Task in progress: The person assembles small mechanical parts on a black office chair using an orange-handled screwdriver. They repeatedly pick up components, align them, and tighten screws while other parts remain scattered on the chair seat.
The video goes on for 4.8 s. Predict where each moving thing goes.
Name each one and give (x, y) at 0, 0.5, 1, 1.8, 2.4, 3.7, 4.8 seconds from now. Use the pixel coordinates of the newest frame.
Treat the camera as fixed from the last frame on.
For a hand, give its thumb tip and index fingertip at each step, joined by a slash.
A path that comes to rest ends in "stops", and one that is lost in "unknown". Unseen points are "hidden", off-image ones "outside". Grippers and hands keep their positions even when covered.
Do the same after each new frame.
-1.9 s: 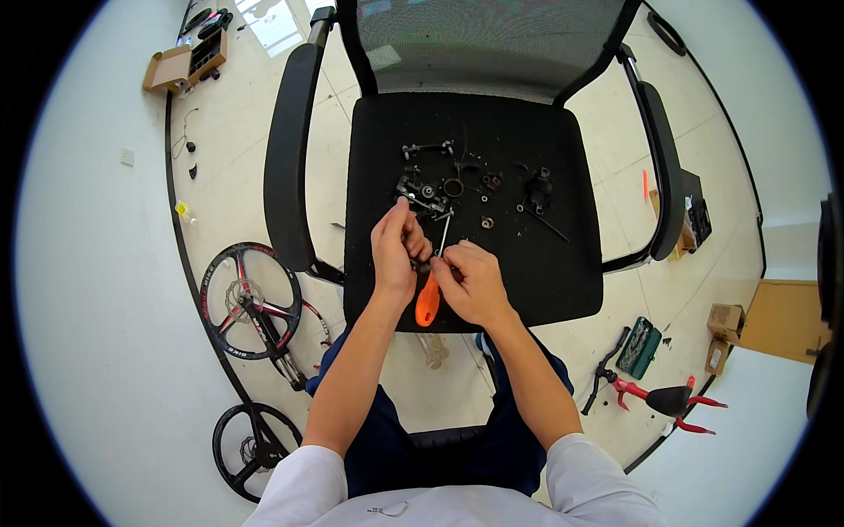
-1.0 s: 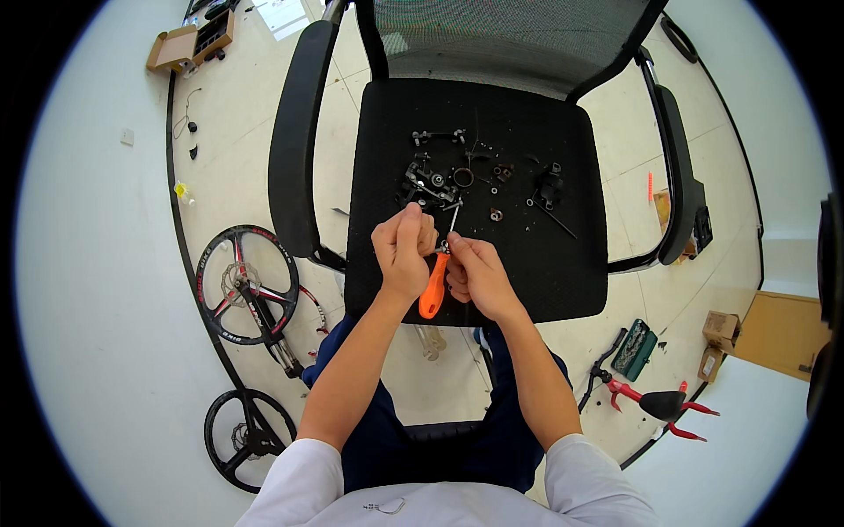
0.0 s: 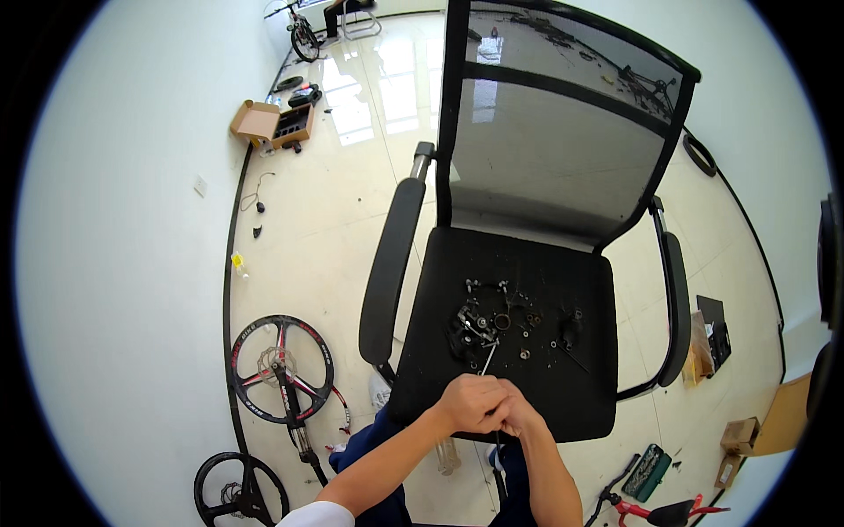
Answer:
black hex key: (498, 445) (493, 448) (488, 439) hidden hidden hidden (491, 353)
left hand: (507, 399)/(498, 402) (514, 412)/(504, 413) (504, 398)/(491, 403) (475, 344)/(471, 366) (475, 354)/(455, 370) (456, 322)/(446, 351) (462, 325)/(464, 351)
right hand: (478, 387)/(473, 392) (479, 402)/(470, 392) (480, 380)/(471, 387) (477, 371)/(471, 391) (463, 403)/(474, 407) (483, 372)/(484, 364) (488, 365)/(488, 357)

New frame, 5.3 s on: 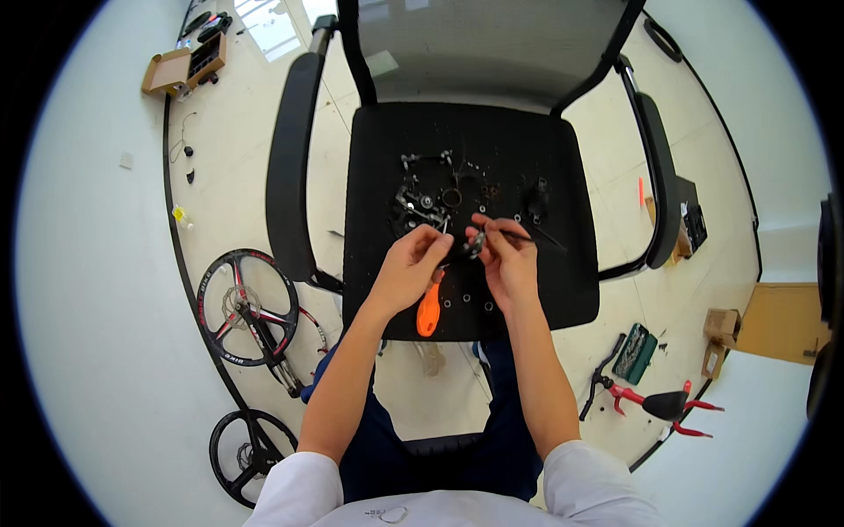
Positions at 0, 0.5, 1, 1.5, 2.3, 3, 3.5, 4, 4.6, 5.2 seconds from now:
black brake mounting bracket: (475, 245) (431, 261) (451, 233) (454, 236) (449, 236) (447, 233) (451, 239) (452, 237) (454, 240) (439, 230)
black hex key: (509, 235) (482, 294) hidden hidden (476, 270) stops
silver bolt: hidden hidden hidden (457, 233) (465, 230) (476, 231) (470, 224) (467, 230) (465, 228) hidden
left hand: (449, 238)/(446, 248) (430, 225)/(448, 246) (446, 241)/(443, 250) (447, 243)/(447, 251) (443, 240)/(446, 251) (442, 239)/(449, 241) (448, 246)/(450, 243) (451, 245)/(447, 233) (447, 255)/(445, 237) (430, 233)/(435, 228)
right hand: (490, 225)/(486, 222) (478, 242)/(469, 239) (465, 245)/(471, 217) (465, 240)/(462, 230) (473, 237)/(474, 226) (465, 238)/(475, 210) (471, 236)/(470, 222) (472, 236)/(466, 224) (474, 233)/(469, 226) (483, 246)/(485, 233)

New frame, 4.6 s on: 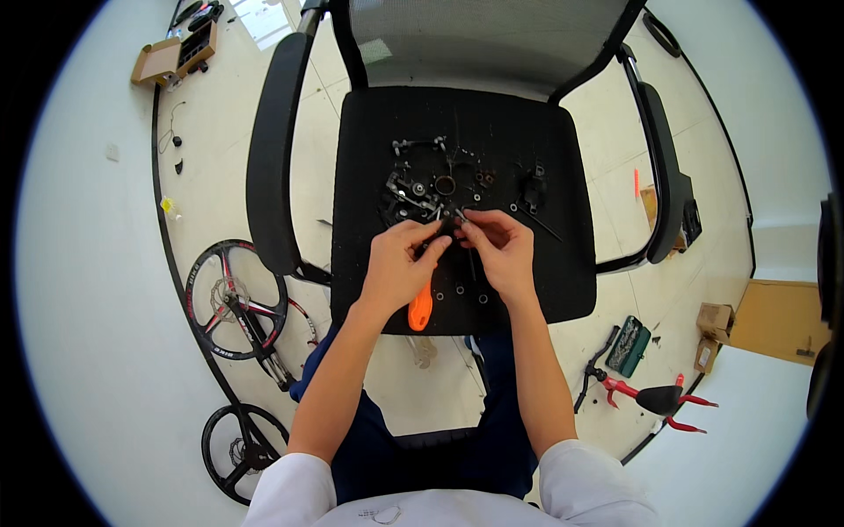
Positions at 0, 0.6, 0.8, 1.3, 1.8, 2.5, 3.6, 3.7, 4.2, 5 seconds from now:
black brake mounting bracket: (448, 227) (433, 216) (434, 214) (447, 235) (434, 236) (447, 234) (446, 243) (443, 242) (443, 230) (440, 223)
silver bolt: (460, 215) hidden hidden hidden hidden hidden (471, 237) stops
small silver washer: (477, 198) (477, 198) (477, 198) (477, 198) (477, 198) (477, 198) (479, 194) (476, 196) (450, 221) (452, 225)
left hand: (441, 242)/(439, 224) (424, 219)/(429, 214) (434, 227)/(431, 217) (445, 248)/(441, 231) (437, 234)/(444, 216) stops
right hand: (470, 220)/(464, 213) (479, 234)/(481, 220) (474, 235)/(474, 219) (477, 232)/(478, 224) (484, 231)/(488, 227) (457, 235)/(459, 224) (483, 204)/(485, 194) (481, 205)/(482, 195) (455, 231)/(451, 222) (452, 228)/(452, 230)

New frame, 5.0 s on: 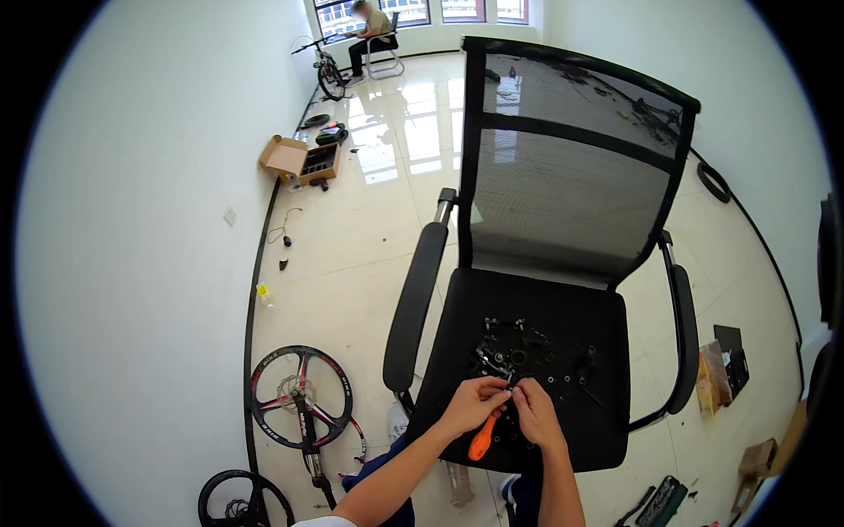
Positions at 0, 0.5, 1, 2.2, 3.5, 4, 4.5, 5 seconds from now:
silver bolt: (532, 398) (532, 398) (532, 398) (532, 398) (530, 399) (551, 386) (533, 384) (540, 379)
left hand: (510, 392)/(511, 386) (510, 389)/(512, 381) (510, 389)/(512, 382) (497, 373)/(502, 370) (498, 372)/(502, 366) (502, 388)/(504, 371) (506, 399)/(510, 385) (520, 402)/(522, 395)
right hand: (520, 390)/(519, 392) (524, 391)/(525, 387) (521, 397)/(523, 395) (554, 384)/(557, 378) (537, 407)/(536, 400) (555, 390)/(556, 384) (548, 396)/(552, 388) (546, 386)/(549, 382)

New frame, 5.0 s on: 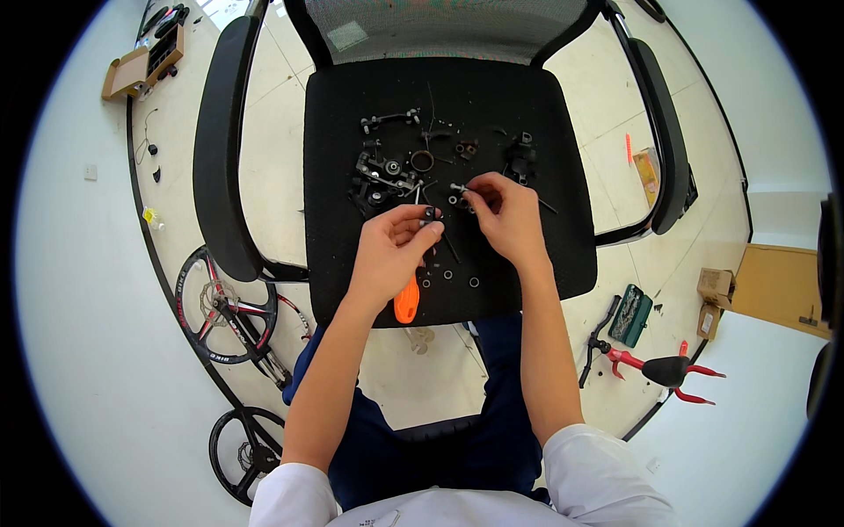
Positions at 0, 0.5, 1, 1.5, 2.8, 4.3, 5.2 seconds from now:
black brake mounting bracket: (431, 224) (421, 223) (427, 219) (418, 218) (410, 205) (399, 193) (430, 219)
silver bolt: (459, 188) (476, 191) hidden hidden (443, 209) (436, 215) (441, 202)
left hand: (438, 227)/(439, 215) (409, 205)/(424, 191) (422, 210)/(433, 204) (436, 214)/(430, 209) (405, 203)/(411, 184) (396, 193)/(394, 177) (431, 217)/(432, 198)
right hand: (471, 195)/(473, 189) (482, 197)/(491, 198) (477, 200)/(477, 198) (435, 228)/(438, 219) (455, 202)/(458, 197) (445, 214)/(451, 206) (458, 199)/(462, 189)

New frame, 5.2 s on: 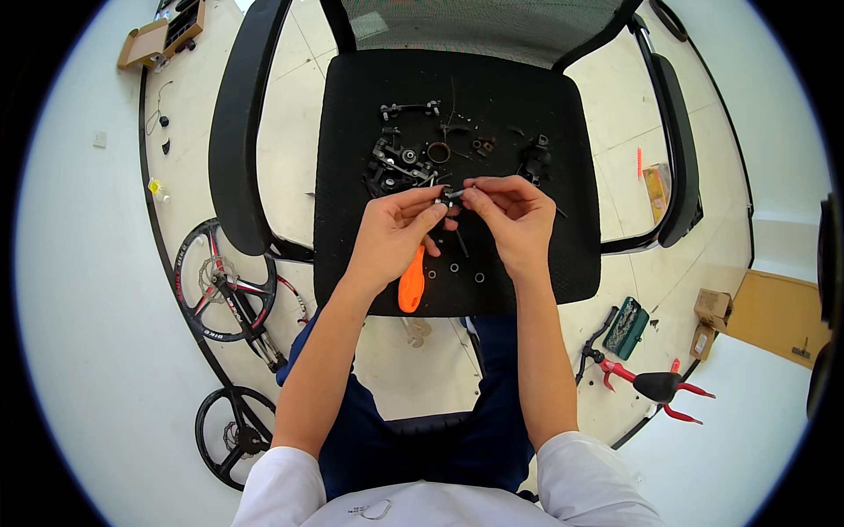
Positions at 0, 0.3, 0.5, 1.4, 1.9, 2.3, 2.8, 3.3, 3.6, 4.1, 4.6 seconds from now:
black brake mounting bracket: (442, 211) (441, 211) (436, 211) (401, 197) (382, 187) (387, 196) (421, 200) (420, 204) (421, 201) stops
small silver spacer washer: hidden hidden hidden (470, 200) (472, 200) (455, 206) (460, 202) (452, 211) (437, 220) stops
left hand: (444, 208)/(445, 190) (444, 210)/(442, 192) (443, 210)/(439, 194) (390, 174)/(399, 172) (364, 167)/(385, 164) (372, 165)/(401, 164) (414, 185)/(429, 178) (411, 178)/(419, 178) (410, 177)/(418, 175) (401, 174)/(415, 171) (401, 175)/(418, 170)
right hand: (472, 193)/(476, 184) (468, 195)/(474, 188) (462, 197)/(469, 193) (481, 206)/(482, 195) (477, 205)/(473, 193) (461, 213)/(457, 196) (465, 209)/(463, 191) (457, 219)/(454, 203) (444, 226)/(440, 212) stops

